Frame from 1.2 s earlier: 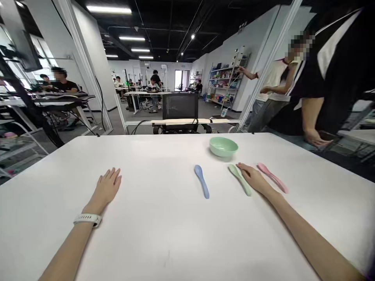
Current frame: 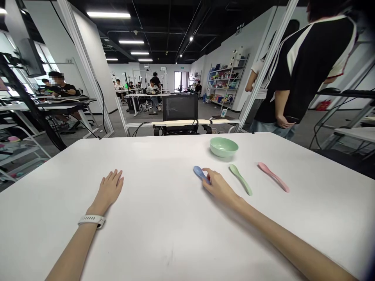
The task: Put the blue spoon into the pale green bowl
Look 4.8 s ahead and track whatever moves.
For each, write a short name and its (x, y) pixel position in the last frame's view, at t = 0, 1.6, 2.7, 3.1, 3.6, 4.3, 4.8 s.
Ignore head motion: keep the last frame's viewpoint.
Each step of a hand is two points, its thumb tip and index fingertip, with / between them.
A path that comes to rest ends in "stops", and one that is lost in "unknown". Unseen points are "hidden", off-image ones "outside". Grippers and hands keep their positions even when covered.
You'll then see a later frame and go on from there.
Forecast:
blue plastic spoon: (203, 176) (228, 151) (226, 149) (228, 150) (231, 136) (235, 171) (206, 176)
pale green plastic spoon: (241, 179) (241, 179) (241, 179) (241, 179) (241, 179) (237, 184) (210, 188)
right hand: (204, 178)/(199, 173) (243, 169)/(236, 165) (227, 146)/(228, 150) (222, 148)/(225, 150) (233, 137)/(230, 139) (234, 176)/(238, 179) (207, 181)/(209, 184)

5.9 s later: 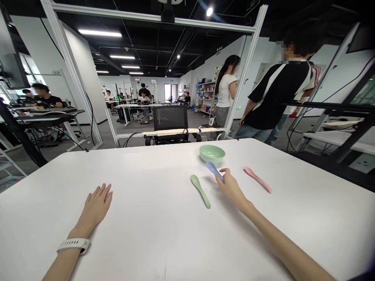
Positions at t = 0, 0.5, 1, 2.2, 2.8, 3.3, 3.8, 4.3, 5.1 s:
blue plastic spoon: (217, 173) (228, 180) (229, 181) (231, 184) stops
right hand: (216, 174)/(217, 174) (228, 181)/(229, 184) (228, 181)/(230, 183) (203, 192)/(196, 189) (203, 192)/(197, 188) (203, 192)/(197, 188) (203, 192)/(196, 188) (215, 178)/(209, 175) (238, 176)/(231, 175)

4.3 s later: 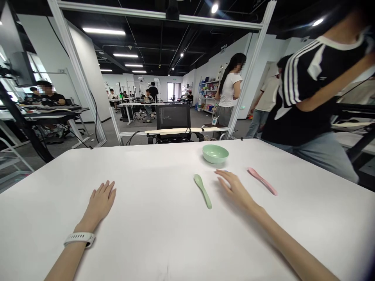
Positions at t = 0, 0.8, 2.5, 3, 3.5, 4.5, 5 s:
blue plastic spoon: (234, 184) (234, 184) (220, 154) (219, 156) (224, 156) (221, 155) (219, 156)
right hand: (219, 178)/(212, 174) (242, 176)/(235, 175) (222, 152)/(222, 155) (223, 151)/(220, 151) (240, 179)/(234, 177) (223, 153)/(221, 154) (223, 156)/(219, 156)

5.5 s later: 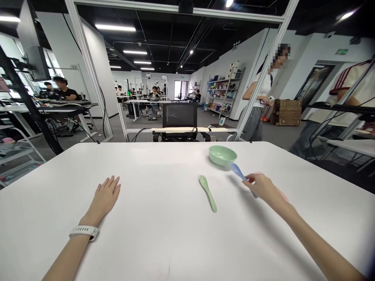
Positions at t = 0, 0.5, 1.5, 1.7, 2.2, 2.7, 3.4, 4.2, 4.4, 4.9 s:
blue plastic spoon: (243, 178) (241, 186) stops
pale green plastic spoon: (208, 192) (208, 192) (208, 192) (208, 197) (259, 175) (267, 184) (270, 185) (275, 187) stops
pink plastic spoon: (282, 194) (282, 194) (226, 181) (211, 187) (268, 175) (275, 182) (260, 175) (207, 188) stops
right hand: (242, 180)/(244, 183) (234, 185)/(246, 196) (219, 182)/(223, 187) (205, 191)/(212, 196) (263, 179)/(269, 185) (272, 187)/(274, 192) (257, 178)/(258, 180) (209, 192)/(207, 194) stops

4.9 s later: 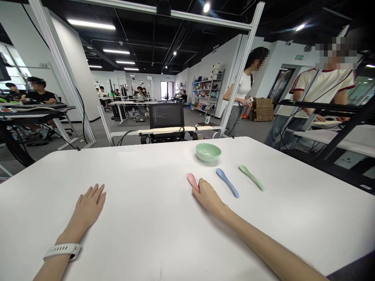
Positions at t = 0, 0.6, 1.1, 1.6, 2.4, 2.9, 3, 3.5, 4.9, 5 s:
right hand: (198, 189)/(197, 191) (198, 187)/(196, 191) (198, 187)/(196, 191) (197, 186)/(196, 190) (195, 185)/(196, 190) (212, 169)/(213, 172) (226, 167)/(227, 167) (248, 175)/(248, 178) stops

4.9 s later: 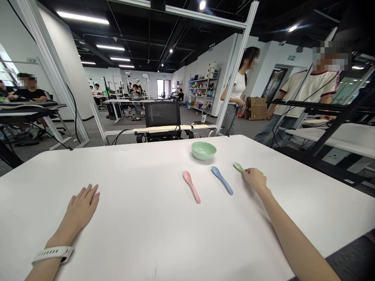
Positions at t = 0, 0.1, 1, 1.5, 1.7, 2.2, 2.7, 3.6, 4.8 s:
blue plastic spoon: (222, 180) (222, 180) (222, 180) (222, 180) (222, 180) (222, 180) (222, 178) (205, 152) (210, 153)
right hand: (242, 170)/(243, 173) (242, 170)/(243, 173) (240, 166)/(239, 163) (222, 171)/(216, 169) (222, 170)/(217, 169) (224, 168)/(220, 167) (219, 179)/(220, 171) (210, 150)/(208, 153) unknown

